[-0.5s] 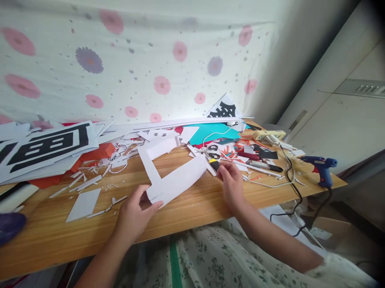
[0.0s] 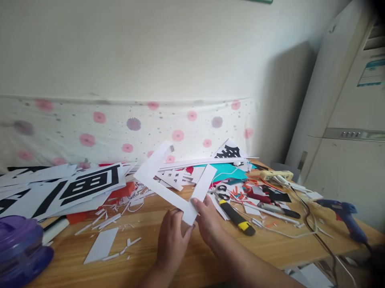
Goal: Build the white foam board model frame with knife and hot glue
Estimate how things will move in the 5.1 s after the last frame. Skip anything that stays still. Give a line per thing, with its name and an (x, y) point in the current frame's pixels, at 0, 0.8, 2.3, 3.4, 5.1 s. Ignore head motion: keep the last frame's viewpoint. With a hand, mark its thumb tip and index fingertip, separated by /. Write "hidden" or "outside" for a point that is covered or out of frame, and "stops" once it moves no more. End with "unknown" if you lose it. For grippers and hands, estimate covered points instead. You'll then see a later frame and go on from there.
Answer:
U-shaped white foam board frame: (174, 186) (164, 186) (166, 190) (169, 191) (169, 199)
left hand: (188, 222)/(184, 214) (148, 195)/(147, 183) (146, 187)/(147, 182) (149, 205)/(149, 193) (147, 191)/(150, 191)
right hand: (193, 199)/(194, 192) (191, 191)/(191, 178) (193, 184)/(193, 184) (191, 194)/(192, 182) (194, 188)/(193, 189)

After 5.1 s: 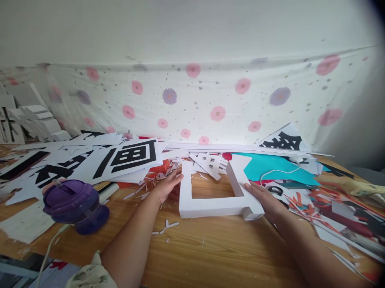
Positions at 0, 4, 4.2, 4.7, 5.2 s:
U-shaped white foam board frame: (218, 196) (133, 157) stops
white foam square with four holes: (208, 164) (208, 164) (208, 164) (205, 164) (216, 139)
left hand: (184, 173)/(185, 171) (188, 177)/(185, 178) (195, 185)/(192, 186) (202, 194)/(199, 194) (192, 181)/(189, 183)
right hand: (242, 183)/(237, 182) (214, 160)/(208, 154) (214, 157)/(216, 156) (212, 160)/(215, 159) (222, 144)/(227, 135)

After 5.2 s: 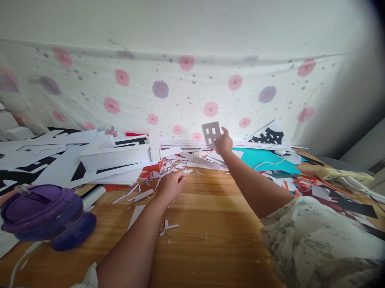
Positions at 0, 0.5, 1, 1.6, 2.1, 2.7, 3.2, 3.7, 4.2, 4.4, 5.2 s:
white foam square with four holes: (212, 134) (222, 205) (218, 216) (218, 217) (220, 223) (209, 222) (207, 219) (209, 216) (211, 225) stops
white foam square with four holes: hidden (262, 189) (262, 189) (262, 189) (262, 189) (266, 190) (277, 181) (289, 157) (239, 188) (230, 191) (223, 198)
black and yellow utility knife: hidden (296, 218) (296, 218) (281, 204) (298, 204) hidden hidden hidden (312, 224) stops
left hand: (189, 178)/(186, 180) (191, 181)/(190, 178) (205, 206)/(204, 193) (208, 202)/(205, 194) (209, 204)/(209, 200) (204, 202)/(205, 197) (204, 198)/(205, 193) (205, 197)/(203, 193) (210, 181)/(213, 181) (206, 181)/(206, 178) (204, 181)/(201, 185)
right hand: (217, 139)/(221, 131) (228, 197)/(224, 191) (226, 191)/(221, 185) (270, 206)/(269, 196) (295, 207)/(294, 195) (270, 200)/(271, 197) (279, 197)/(274, 195) (299, 165)/(276, 166) (234, 223)/(238, 210) (237, 201)/(238, 184) (242, 210)/(225, 197)

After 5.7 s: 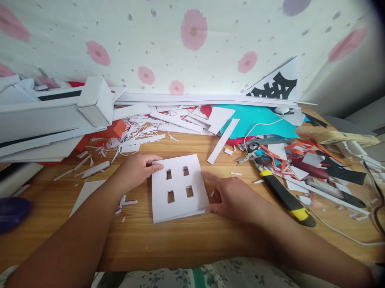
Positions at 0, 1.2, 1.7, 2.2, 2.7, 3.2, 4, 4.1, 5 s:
white foam square with four holes: (180, 192) (180, 192) (180, 192) (180, 192) (181, 190) (186, 219) (185, 183) stops
white foam square with four holes: (179, 186) (181, 188) (181, 189) (161, 163) (145, 147) (162, 159) hidden hidden hidden
left hand: (163, 166)/(164, 165) (161, 162)/(160, 168) (161, 164)/(159, 170) (135, 136)/(133, 142) (118, 129)/(118, 131) (149, 147)/(148, 153) (161, 164)/(161, 168) (162, 164)/(160, 168) (158, 165)/(159, 170)
right hand: (210, 210)/(200, 176) (210, 211)/(204, 202) (210, 211)/(202, 201) (206, 193)/(204, 181) (201, 215)/(194, 207) (228, 236)/(211, 232) (207, 204)/(198, 198) (208, 206)/(197, 194) (220, 196)/(217, 197)

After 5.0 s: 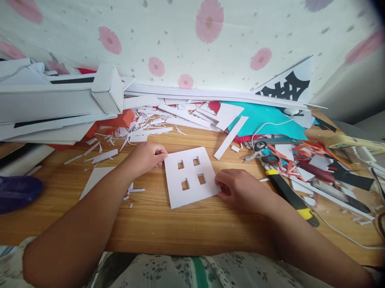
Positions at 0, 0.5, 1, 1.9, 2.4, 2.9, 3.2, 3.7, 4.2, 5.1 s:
white foam square with four holes: (191, 176) (190, 177) (190, 177) (191, 179) (194, 185) (195, 185) (194, 185) (190, 186) (190, 185) (190, 181)
left hand: (165, 156)/(166, 161) (165, 156)/(163, 163) (166, 157)/(163, 161) (168, 158)/(167, 161) (172, 161)/(168, 167) (170, 162)/(168, 167) (170, 162)/(168, 168) (180, 160)/(183, 153) (176, 171)/(182, 163) (166, 190)/(181, 151)
right hand: (225, 189)/(222, 191) (225, 189)/(222, 192) (223, 189)/(222, 191) (225, 196)/(223, 198) (228, 204)/(228, 209) (229, 202)/(225, 202) (229, 202)/(224, 201) (209, 227)/(210, 232) (205, 232)/(202, 232) (199, 225)/(197, 190)

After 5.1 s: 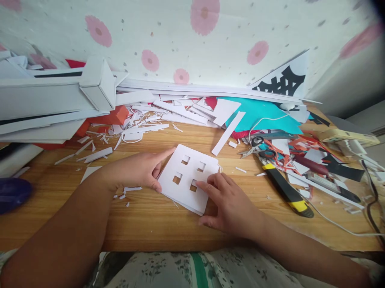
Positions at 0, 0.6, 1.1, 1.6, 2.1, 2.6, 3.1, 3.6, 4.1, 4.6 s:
white foam square with four holes: (188, 178) (189, 188) (198, 173) (187, 180) (192, 184) (191, 184) (189, 184) (190, 184) (195, 186) (195, 187)
left hand: (163, 188)/(178, 148) (161, 187)/(173, 150) (165, 183)/(170, 165) (177, 160)/(184, 159) (177, 158)/(180, 155) (170, 158)/(169, 163) (169, 158)/(167, 163) (170, 158)/(167, 164) (173, 160)/(172, 165) (173, 160)/(171, 165)
right hand: (198, 221)/(195, 186) (222, 204)/(201, 198) (215, 205)/(209, 194) (189, 220)/(188, 200) (189, 213)/(188, 199) (212, 215)/(207, 187) (215, 205)/(213, 193) (214, 204)/(214, 194) (220, 207)/(220, 199) (221, 207)/(220, 198)

